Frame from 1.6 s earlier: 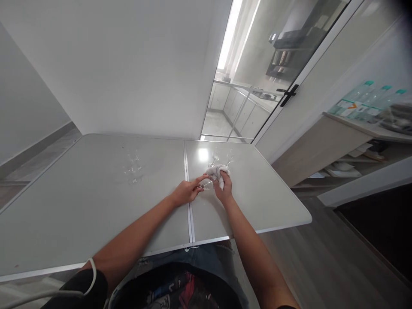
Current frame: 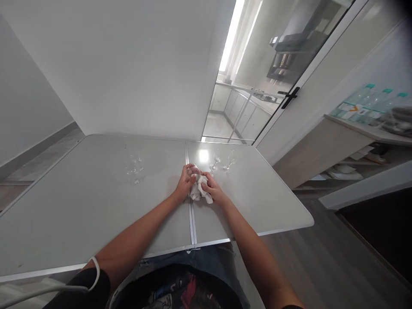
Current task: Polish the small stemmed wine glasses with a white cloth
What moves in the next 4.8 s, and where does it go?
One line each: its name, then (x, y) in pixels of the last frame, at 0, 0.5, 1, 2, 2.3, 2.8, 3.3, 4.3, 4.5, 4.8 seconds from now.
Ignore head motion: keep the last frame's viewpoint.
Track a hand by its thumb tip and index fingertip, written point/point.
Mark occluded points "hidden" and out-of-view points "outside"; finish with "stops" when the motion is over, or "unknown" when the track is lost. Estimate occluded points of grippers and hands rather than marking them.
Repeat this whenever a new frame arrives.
white cloth: (201, 189) (202, 190) (205, 191) (205, 191) (202, 182) (203, 182) (205, 179) (211, 178) stops
left hand: (195, 175)/(195, 166) (194, 174)/(198, 169) (197, 176)/(196, 170) (199, 179)/(197, 168) (198, 177)/(195, 166) (198, 177)/(195, 166) (198, 179)/(195, 166) (203, 183)/(197, 170) (201, 180)/(195, 168) (199, 177)/(192, 166)
right hand: (202, 182)/(198, 177) (203, 179)/(200, 184) (203, 181)/(201, 184) (203, 181)/(201, 184) (200, 183)/(200, 178) (201, 183)/(201, 178) (206, 180)/(205, 173) (209, 175)/(211, 170) (212, 173)/(210, 169) (212, 173)/(209, 169)

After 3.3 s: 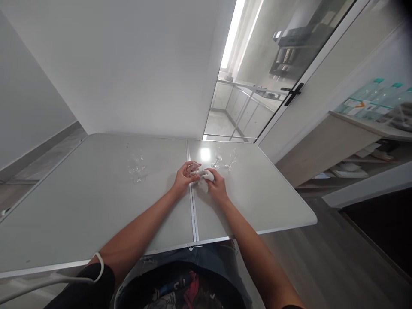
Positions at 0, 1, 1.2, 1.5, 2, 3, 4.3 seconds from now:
white cloth: (206, 178) (213, 176) (212, 179) (212, 178) (211, 180) (212, 182) (221, 185)
small clear stemmed wine glass: (196, 173) (197, 173) (196, 172) (193, 170) (195, 171) (197, 173) (217, 170)
right hand: (207, 178)/(206, 172) (210, 173)/(213, 168) (213, 171)/(211, 167) (213, 171)/(210, 167) (213, 171)/(210, 167) (216, 173)/(214, 172) (220, 175)/(219, 175)

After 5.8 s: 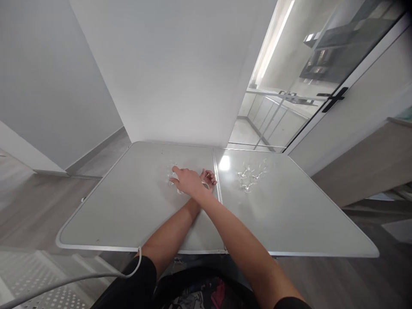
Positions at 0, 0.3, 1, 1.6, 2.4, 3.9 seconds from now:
white cloth: (180, 188) (216, 187) (241, 189) (249, 196) (311, 212) (245, 195)
small clear stemmed wine glass: (172, 179) (199, 181) (229, 182) (229, 185) (237, 189) (238, 188)
left hand: (205, 166)/(210, 175) (212, 170)/(221, 181) (234, 188)/(235, 184) (232, 185)/(231, 184) (237, 191)/(242, 190) (240, 189)/(236, 201)
right hand: (172, 178)/(173, 172) (214, 177)/(215, 180) (245, 186)/(247, 174) (267, 189)/(258, 192) (336, 218)/(315, 218) (255, 183)/(250, 178)

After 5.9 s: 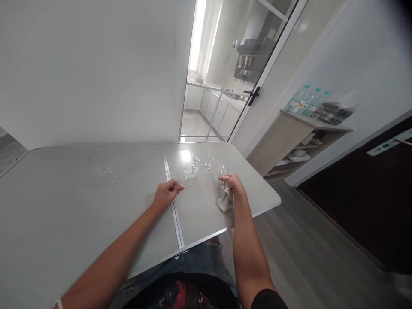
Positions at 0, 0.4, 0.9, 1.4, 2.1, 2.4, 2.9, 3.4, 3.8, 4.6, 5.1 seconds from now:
white cloth: (219, 195) (210, 196) (207, 196) (213, 204) (204, 179) (189, 185) (181, 190) (180, 189) (180, 180) (184, 176) (183, 176)
small clear stemmed wine glass: (215, 179) (208, 174) (202, 173) (193, 174) stops
small clear stemmed wine glass: (186, 177) (182, 177) (180, 178) (184, 179) (187, 182) (180, 188) (169, 194) (174, 193) (172, 185) (175, 182) (175, 183)
left hand: (183, 186)/(177, 192) (181, 184)/(175, 189) (181, 183)/(176, 189) (184, 186)/(177, 190) (185, 188)/(176, 187) (175, 194)/(166, 193) (166, 198)/(160, 201) (171, 196)/(166, 203) (171, 192)/(164, 191) (173, 191)/(167, 192) (171, 189)/(168, 195)

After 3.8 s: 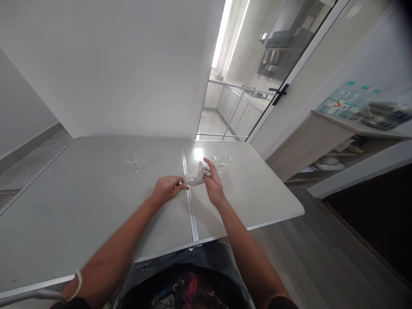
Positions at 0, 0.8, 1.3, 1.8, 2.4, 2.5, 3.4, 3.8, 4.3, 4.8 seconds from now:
white cloth: (198, 175) (202, 171) (202, 171) (180, 179) (195, 170) (199, 160) (188, 182) (179, 176) (182, 188) (180, 189)
small clear stemmed wine glass: (191, 179) (193, 177) (193, 177) (183, 182) (192, 172) (190, 171) (188, 177) (181, 165) (176, 171) (174, 171)
left hand: (189, 186)/(182, 184) (190, 185)/(184, 186) (189, 183)/(185, 189) (181, 185)/(179, 187) (187, 179)/(188, 182) (186, 178)/(186, 183) (186, 184)/(183, 188) (180, 172)/(179, 173) (173, 169)/(174, 164) (170, 170)/(173, 164)
right hand: (205, 176)/(203, 161) (204, 173)/(201, 162) (204, 180)/(200, 167) (187, 185)/(180, 181) (205, 171)/(194, 166) (195, 174)/(189, 165) (196, 164)/(190, 168) (187, 170)/(183, 168) (180, 173)/(178, 178) (177, 176)/(177, 181)

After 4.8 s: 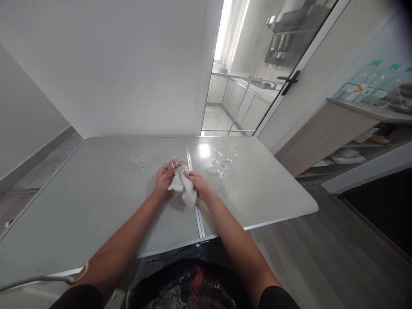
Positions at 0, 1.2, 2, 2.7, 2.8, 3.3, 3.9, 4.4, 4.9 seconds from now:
white cloth: (184, 186) (183, 184) (194, 170) (189, 171) (190, 172) (190, 169) (190, 169) (195, 167) (189, 182)
small clear stemmed wine glass: (178, 168) (175, 165) (158, 161) (173, 167) (174, 168) (171, 166) (175, 168) (170, 165) (166, 163)
left hand: (174, 167)/(177, 161) (173, 166)/(174, 158) (159, 163)/(153, 153) (179, 170)/(169, 156) (182, 171)/(171, 158) (179, 170)/(168, 158) (183, 173)/(172, 159) (178, 170)/(167, 158) (175, 168)/(164, 156)
right hand: (181, 173)/(182, 178) (183, 174)/(183, 177) (203, 164)/(203, 166) (188, 169)/(189, 166) (188, 170)/(189, 166) (188, 170)/(189, 165) (188, 171)/(192, 166) (198, 165)/(202, 163) (187, 184)/(182, 176)

